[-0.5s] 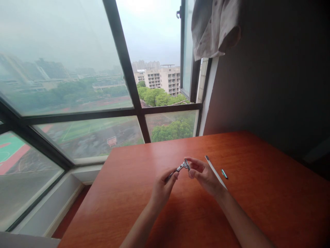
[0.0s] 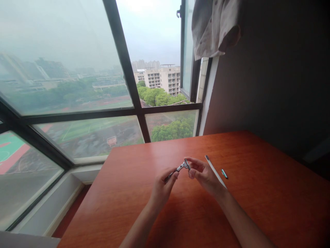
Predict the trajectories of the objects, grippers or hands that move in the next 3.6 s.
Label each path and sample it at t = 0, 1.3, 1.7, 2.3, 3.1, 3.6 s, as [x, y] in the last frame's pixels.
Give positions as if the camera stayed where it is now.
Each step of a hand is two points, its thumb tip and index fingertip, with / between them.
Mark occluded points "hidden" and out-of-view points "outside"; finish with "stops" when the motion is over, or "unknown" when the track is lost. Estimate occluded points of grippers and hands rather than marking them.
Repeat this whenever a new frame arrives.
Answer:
silver and black razor: [178, 169] [178, 170] [176, 166] [186, 168] [204, 164] [202, 161]
right hand: [190, 171]/[184, 160] [190, 171]/[185, 161] [186, 170]/[181, 162] [186, 166]/[185, 166] [205, 167]/[206, 169] [202, 163]/[203, 164]

